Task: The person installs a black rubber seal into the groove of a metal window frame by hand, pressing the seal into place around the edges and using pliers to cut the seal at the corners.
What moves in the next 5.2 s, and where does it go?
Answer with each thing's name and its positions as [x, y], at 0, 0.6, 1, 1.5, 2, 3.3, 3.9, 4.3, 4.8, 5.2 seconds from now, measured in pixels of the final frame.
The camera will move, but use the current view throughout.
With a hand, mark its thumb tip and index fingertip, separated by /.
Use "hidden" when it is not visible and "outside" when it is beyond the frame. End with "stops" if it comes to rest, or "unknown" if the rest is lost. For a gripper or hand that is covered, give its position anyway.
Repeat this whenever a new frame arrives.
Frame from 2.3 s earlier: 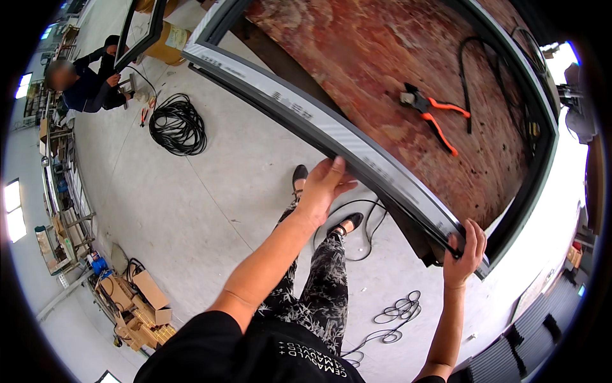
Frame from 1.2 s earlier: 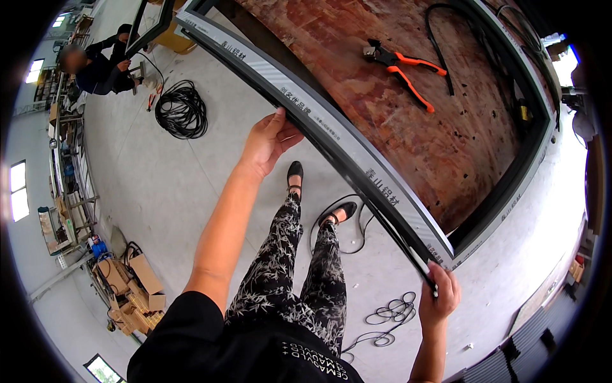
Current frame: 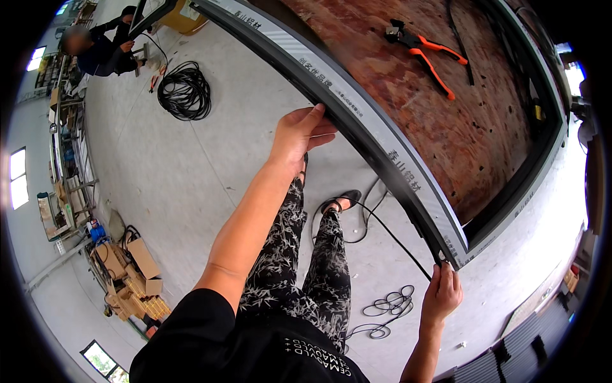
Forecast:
long black rubber seal: [392, 187] [391, 189] [387, 182] [376, 155] [373, 149] [400, 200] [406, 202] [405, 201] [410, 213] [408, 205]
left hand: [319, 104]/[329, 115] [322, 105]/[328, 115] [317, 101]/[324, 111] [282, 47]/[285, 55] [282, 51]/[292, 58] [295, 62]/[305, 72] [363, 135]/[368, 147] [366, 138]/[370, 150] [388, 172]/[389, 180] [369, 147]/[366, 153]
right hand: [440, 267]/[444, 263] [439, 271]/[443, 267] [442, 264]/[446, 261] [441, 258]/[446, 253] [442, 258]/[445, 254] [435, 270]/[442, 266] [435, 258]/[439, 260] [434, 256]/[439, 258] [430, 257]/[436, 259] [435, 256]/[441, 258]

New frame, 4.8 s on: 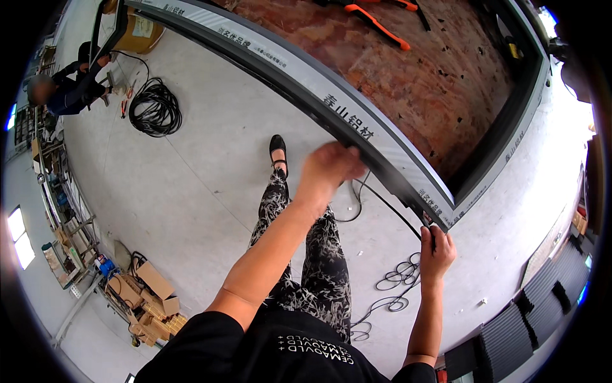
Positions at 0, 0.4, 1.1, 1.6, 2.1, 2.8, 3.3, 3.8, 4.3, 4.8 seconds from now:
gray metal window frame: [368, 48] [368, 48] [353, 10] outside outside [344, 6] stops
long black rubber seal: [392, 187] [387, 179] [320, 124] [247, 51] [294, 116] [310, 187] [318, 167] [323, 172] [322, 172] [316, 174]
orange-handled cutting pliers: [363, 10] [363, 10] [363, 10] [363, 10] [363, 10] [362, 6] [370, 8] [381, 13] [369, 12] [444, 43]
left hand: [356, 148]/[361, 155] [329, 124]/[328, 131] [274, 87]/[290, 102] [237, 33]/[241, 53] [279, 124]/[294, 128] [305, 197]/[325, 205] [311, 185]/[327, 189] [322, 191]/[336, 194] [322, 188]/[333, 187] [316, 185]/[329, 188]
right hand: [425, 230]/[431, 231] [430, 228]/[437, 229] [417, 192]/[444, 169] [324, 149]/[360, 160] [304, 110]/[333, 96] [378, 28]/outside [382, 29]/outside [390, 37]/[398, 3] [379, 37]/[386, 2] [460, 91]/[396, 56]

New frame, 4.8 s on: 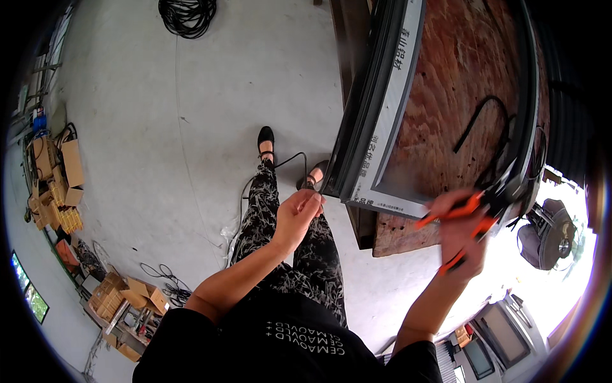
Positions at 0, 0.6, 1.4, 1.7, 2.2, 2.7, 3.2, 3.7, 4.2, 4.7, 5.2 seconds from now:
long black rubber seal: [322, 187] [326, 194] [326, 192] [322, 191] [327, 194] [331, 188] [335, 191] [335, 196] [330, 198] [329, 204] [338, 201]
orange-handled cutting pliers: [478, 213] [351, 221] [352, 222] [424, 237] [466, 159] stops
left hand: [318, 196]/[323, 203] [320, 202]/[319, 198] [316, 201]/[319, 197] [315, 199]/[313, 198] [327, 203]/[328, 204] [356, 104]/[350, 107] [362, 116]/[356, 123] [355, 133]/[350, 137] [345, 158]/[338, 163] [341, 184]/[329, 188] [332, 188]/[333, 191]
right hand: [467, 236]/[454, 191] [355, 237]/[355, 218] [356, 233]/[357, 218] [414, 247]/[421, 229] [320, 242]/[340, 217] [323, 231]/[322, 230] [325, 233]/[324, 232] [328, 231]/[327, 230] [326, 230]/[324, 228] [328, 230]/[326, 227] [360, 217]/[365, 210]

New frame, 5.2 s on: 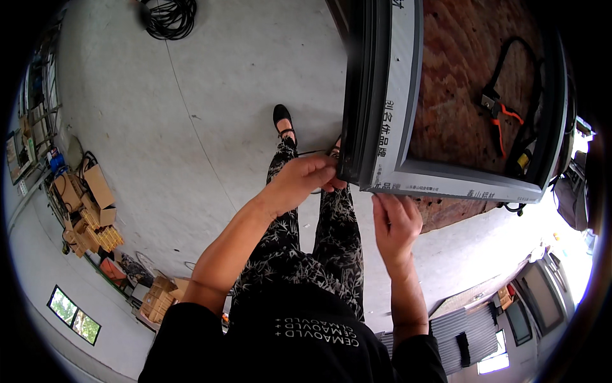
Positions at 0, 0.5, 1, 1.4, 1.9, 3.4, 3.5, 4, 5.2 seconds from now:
gray metal window frame: [461, 77] [461, 77] [461, 77] [461, 77] [461, 77] [461, 77] [461, 77] [440, 75] [466, 74]
long black rubber seal: [348, 184] [350, 182] [349, 181] [349, 185] [343, 185] [342, 183] [342, 184] [341, 182] [372, 185]
left hand: [338, 169]/[342, 171] [347, 173]/[350, 175] [343, 174]/[344, 176] [345, 178]/[346, 174] [338, 175]/[339, 182] [340, 177]/[340, 174] [339, 177]/[339, 174] [336, 176]/[339, 177] [327, 154]/[330, 152]
right hand: [378, 198]/[381, 190] [378, 190]/[380, 183] [376, 190]/[377, 180] [376, 189]/[378, 182] [370, 199]/[374, 193] [369, 187]/[368, 178] [368, 188]/[368, 179] [370, 191]/[365, 185] [388, 205]/[394, 197]

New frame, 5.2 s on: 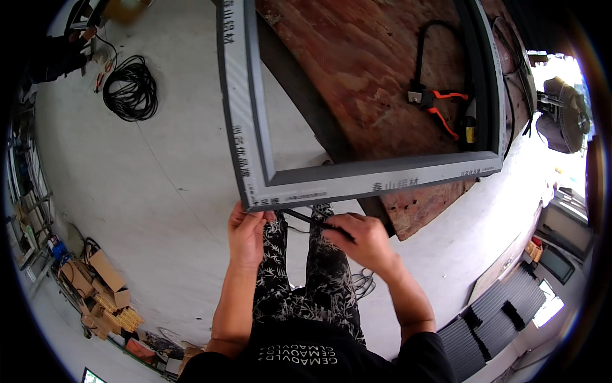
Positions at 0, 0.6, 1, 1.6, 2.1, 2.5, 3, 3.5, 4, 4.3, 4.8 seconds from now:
gray metal window frame: [363, 77] [363, 87] [354, 87] [373, 71] stops
long black rubber seal: [308, 219] [372, 187] [379, 183] [381, 249] [354, 239] [315, 230] [289, 231] [303, 234] [330, 238] [335, 233] [345, 233]
orange-handled cutting pliers: [435, 102] [435, 102] [435, 102] [435, 102] [435, 102] [435, 97] [502, 216] [310, 249] [340, 244] [345, 241] [352, 243]
left hand: [261, 206]/[263, 203] [259, 194]/[259, 193] [245, 193]/[247, 193] [375, 257]/[380, 244] [342, 247]/[347, 240] [306, 245]/[303, 239] [289, 241]/[287, 237] [291, 244]/[292, 239] [318, 248]/[316, 241] [327, 243]/[325, 235] [339, 243]/[334, 235]
right hand: [330, 232]/[334, 222] [425, 193]/[430, 186] [421, 184]/[426, 176] [387, 260]/[389, 253] [409, 213]/[414, 200] [445, 113]/[442, 82] [457, 208]/[457, 187] [297, 269]/[289, 254] [335, 256]/[341, 241] [344, 250]/[360, 233] [350, 250]/[359, 219]

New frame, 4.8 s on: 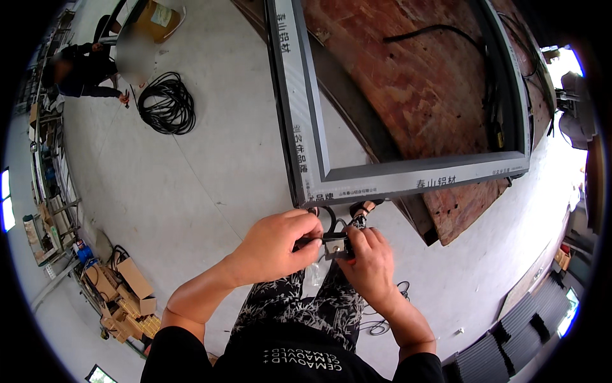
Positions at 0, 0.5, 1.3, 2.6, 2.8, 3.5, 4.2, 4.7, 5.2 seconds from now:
long black rubber seal: [323, 237] [311, 216] [300, 248] [370, 204] [368, 205] [374, 193] [371, 196] [372, 192] [397, 189]
orange-handled cutting pliers: [342, 251] [380, 224] [378, 275] [524, 99] [524, 99] [524, 99] hidden hidden hidden
left hand: [316, 246]/[312, 238] [301, 242]/[304, 236] [275, 227]/[287, 223] [422, 207]/[438, 191] [423, 208]/[432, 200] [324, 225]/[314, 217] [287, 196]/[294, 194] [308, 195]/[313, 194] [325, 194]/[331, 193]
right hand: [342, 258]/[347, 226] [367, 233]/[380, 223] [352, 281]/[356, 265] [526, 167]/[527, 158] [453, 215]/[452, 207] [436, 194]/[429, 191] [392, 189]/[386, 192] [394, 183]/[390, 188] [410, 184]/[406, 182]

